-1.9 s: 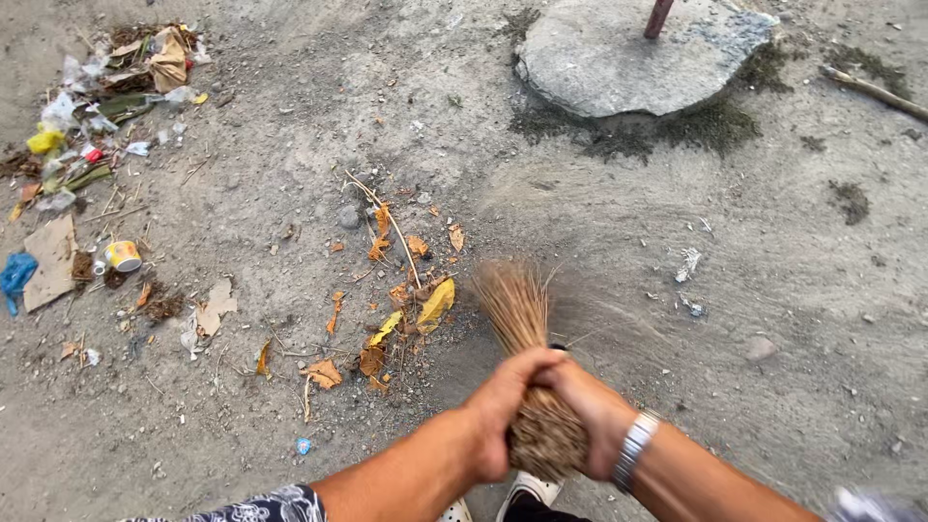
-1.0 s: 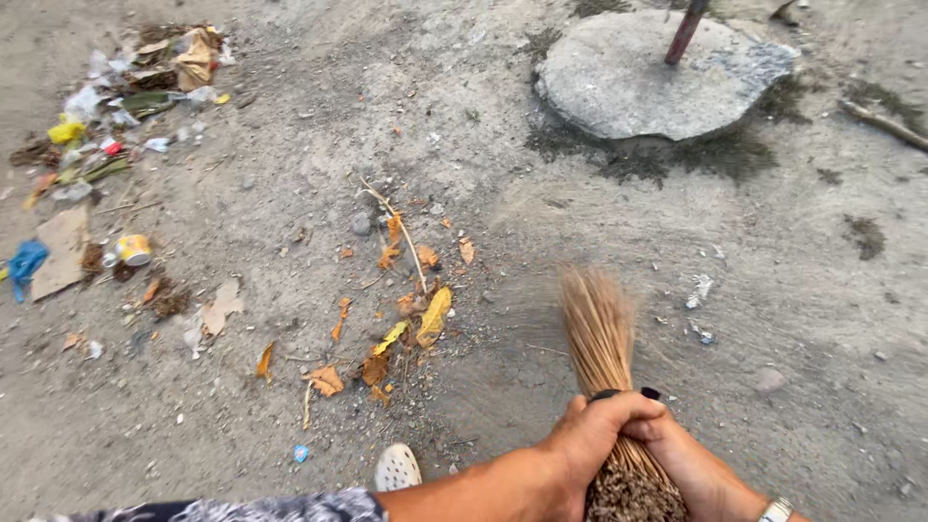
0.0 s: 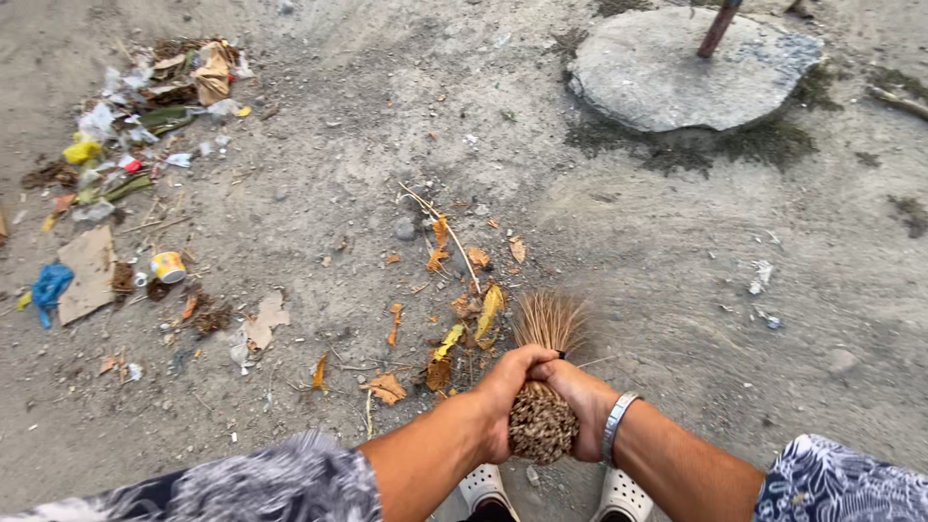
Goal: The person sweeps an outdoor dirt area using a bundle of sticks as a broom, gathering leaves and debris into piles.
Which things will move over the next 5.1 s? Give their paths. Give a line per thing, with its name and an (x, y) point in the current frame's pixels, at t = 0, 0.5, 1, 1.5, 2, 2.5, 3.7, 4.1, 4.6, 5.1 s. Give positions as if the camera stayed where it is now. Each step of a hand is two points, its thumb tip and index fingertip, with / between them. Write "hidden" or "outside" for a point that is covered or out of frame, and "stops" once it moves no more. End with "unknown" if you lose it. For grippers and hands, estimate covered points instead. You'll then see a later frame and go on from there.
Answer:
stick bundle broom: (545, 374) (555, 348) (518, 307) (515, 296) (520, 256) (523, 332) (461, 338) (481, 314) (513, 283) (569, 238)
long thin stick: (451, 232) (451, 232) (451, 232) (412, 235) (374, 254) stops
left hand: (554, 350)/(568, 386) (571, 320)/(582, 360) (539, 286)/(541, 315) (539, 272)/(557, 302) (530, 230)/(554, 257) (534, 301)/(552, 333) (466, 305)/(485, 338) (511, 293)/(499, 311) (540, 258)/(542, 281) (582, 207)/(599, 234)
right hand: (529, 375)/(515, 395) (545, 339)/(523, 356) (514, 318)/(494, 333) (518, 303)/(507, 326) (509, 262)/(501, 283) (503, 329)/(493, 349) (442, 330)/(426, 355) (505, 316)/(482, 343) (519, 283)/(509, 307) (558, 237)/(551, 256)

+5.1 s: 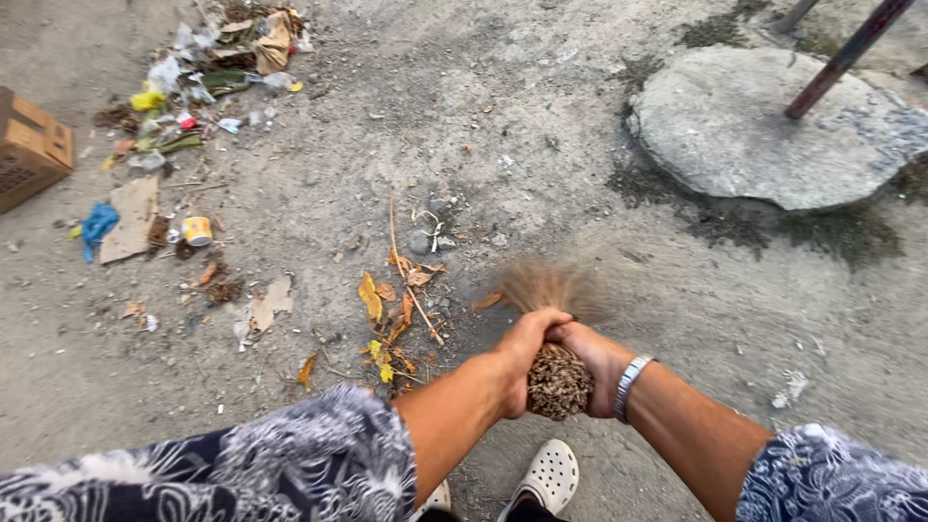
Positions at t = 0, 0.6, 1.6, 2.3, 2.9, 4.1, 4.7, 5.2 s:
stick bundle broom: (551, 341) (548, 274) (507, 199) (431, 145) (432, 115) (515, 140) (595, 189) (590, 123)
left hand: (572, 313)/(585, 348) (562, 249)/(569, 283) (527, 161)/(547, 200) (443, 104)/(466, 115) (436, 71)/(478, 65) (500, 85)/(509, 146) (591, 164)/(609, 197) (600, 94)/(616, 123)
right hand: (542, 334)/(529, 353) (537, 271)/(519, 288) (504, 194)/(489, 215) outside outside (513, 122)/(494, 151) (572, 188)/(563, 204) (581, 130)/(569, 150)

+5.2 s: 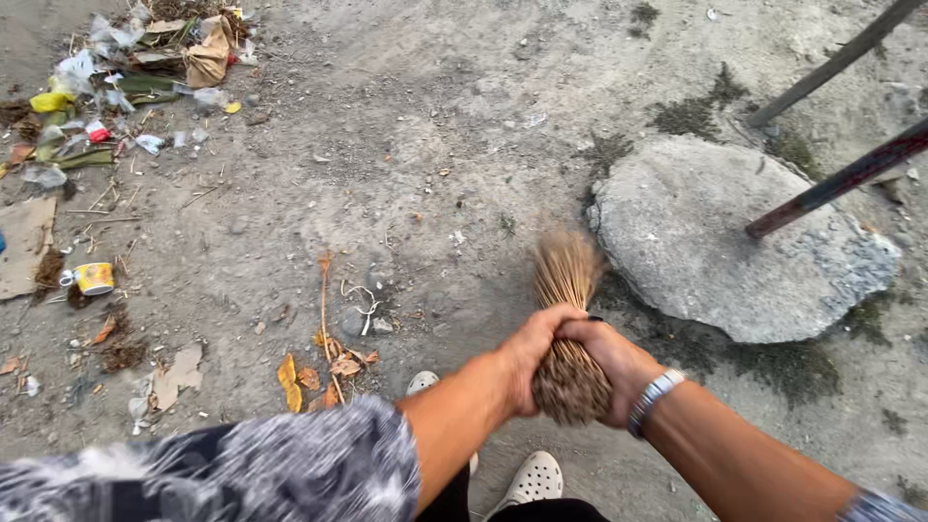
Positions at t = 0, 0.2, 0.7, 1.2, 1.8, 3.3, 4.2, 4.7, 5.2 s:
stick bundle broom: (568, 328) (515, 302) (520, 229) (522, 159) (522, 133) (473, 220) (419, 226) (429, 301) (434, 385)
long thin stick: (325, 336) (325, 336) (325, 336) (325, 336) (325, 336) (325, 336) (325, 336) (321, 243) (246, 140)
left hand: (583, 305)/(598, 336) (518, 281)/(533, 307) (527, 207)/(538, 233) (535, 136)/(548, 161) (538, 106)/(545, 128) (444, 195)/(488, 195) (421, 212)/(448, 215) (415, 259)/(447, 260) (415, 345)/(446, 335)
right hand: (557, 331)/(539, 348) (495, 303)/(486, 324) (508, 229)/(495, 243) (519, 167)/(509, 179) (538, 140)/(531, 169) (450, 204)/(466, 227) (429, 244)/(429, 254) (418, 287)/(432, 302) (434, 362)/(448, 385)

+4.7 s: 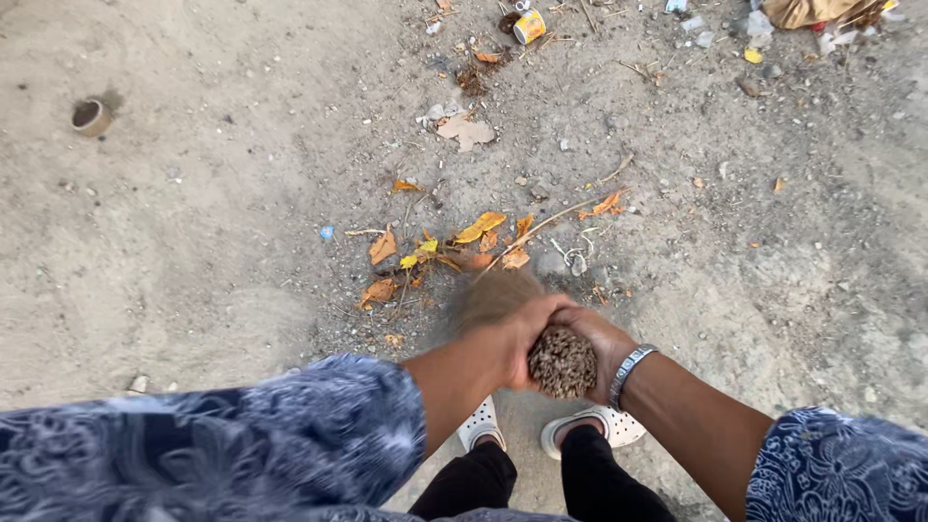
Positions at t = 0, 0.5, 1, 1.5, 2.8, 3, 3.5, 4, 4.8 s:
stick bundle broom: (534, 334) (445, 377) (424, 356) (389, 348) (330, 371) (370, 346) (371, 319) (415, 194) (354, 134)
long thin stick: (554, 218) outside stops
small bright yellow leaf: (419, 254) (419, 254) (419, 254) (391, 267) (619, 63) stops
broad orange-brown leaf: (383, 246) (383, 246) (383, 246) (338, 271) hidden hidden hidden hidden hidden
short pale twig: (364, 232) (364, 232) (364, 232) (364, 232) (364, 232) (364, 232) (351, 209) (316, 169) hidden
left hand: (576, 303)/(587, 339) (478, 347)/(499, 374) (422, 370)/(446, 383) (421, 325)/(432, 357) (348, 336)/(376, 360) (403, 312)/(423, 344) (395, 293)/(416, 316) (421, 161)/(455, 223) (392, 68)/(442, 98)
right hand: (544, 317)/(533, 337) (469, 369)/(450, 391) (418, 381)/(414, 373) (398, 339)/(383, 352) (343, 362)/(329, 388) (377, 333)/(361, 351) (382, 318)/(362, 342) (413, 200)/(408, 214) outside

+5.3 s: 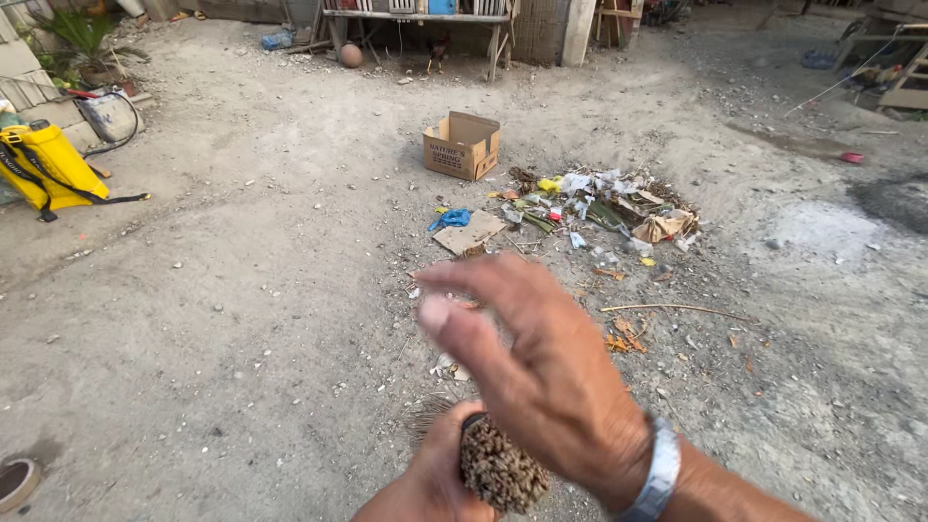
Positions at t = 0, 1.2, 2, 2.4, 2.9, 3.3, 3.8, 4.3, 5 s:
stick bundle broom: (486, 449) (483, 444) (454, 413) (449, 430) (446, 441) (446, 443) (476, 462) (475, 445) outside
left hand: (489, 387)/(533, 395) (488, 384)/(530, 392) (458, 434)/(431, 393) (451, 462)/(427, 415) (494, 451)/(467, 415) (503, 399)/(500, 405) (479, 363)/(524, 380) (468, 407)/(497, 426) outside
right hand: (451, 326)/(439, 302) (431, 406)/(430, 381) (439, 409)/(427, 377) (417, 422)/(420, 392) (431, 423)/(422, 409) (412, 415)/(412, 387) (399, 360)/(408, 333) (460, 408)/(459, 426) outside

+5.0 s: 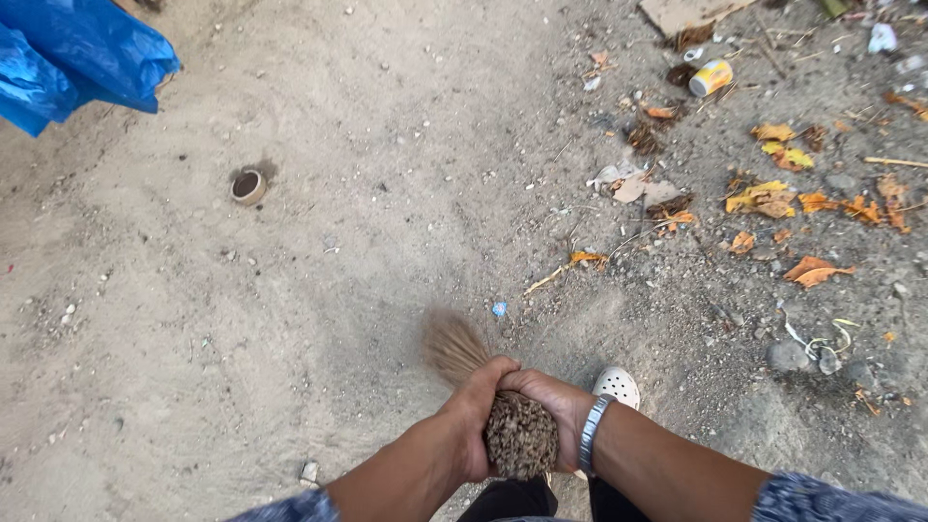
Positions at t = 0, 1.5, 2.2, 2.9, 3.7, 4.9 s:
stick bundle broom: (493, 394) (509, 369) (509, 351) (487, 271) (497, 217) (518, 192)
left hand: (521, 356)/(547, 397) (551, 351)/(553, 388) (553, 336)/(554, 371) (533, 255)/(531, 293) (539, 213)/(534, 247) (558, 178)/(552, 210)
right hand: (496, 375)/(482, 400) (522, 358)/(503, 365) (524, 342)/(504, 352) (508, 262)/(485, 272) (508, 212)/(487, 219) (538, 188)/(516, 194)

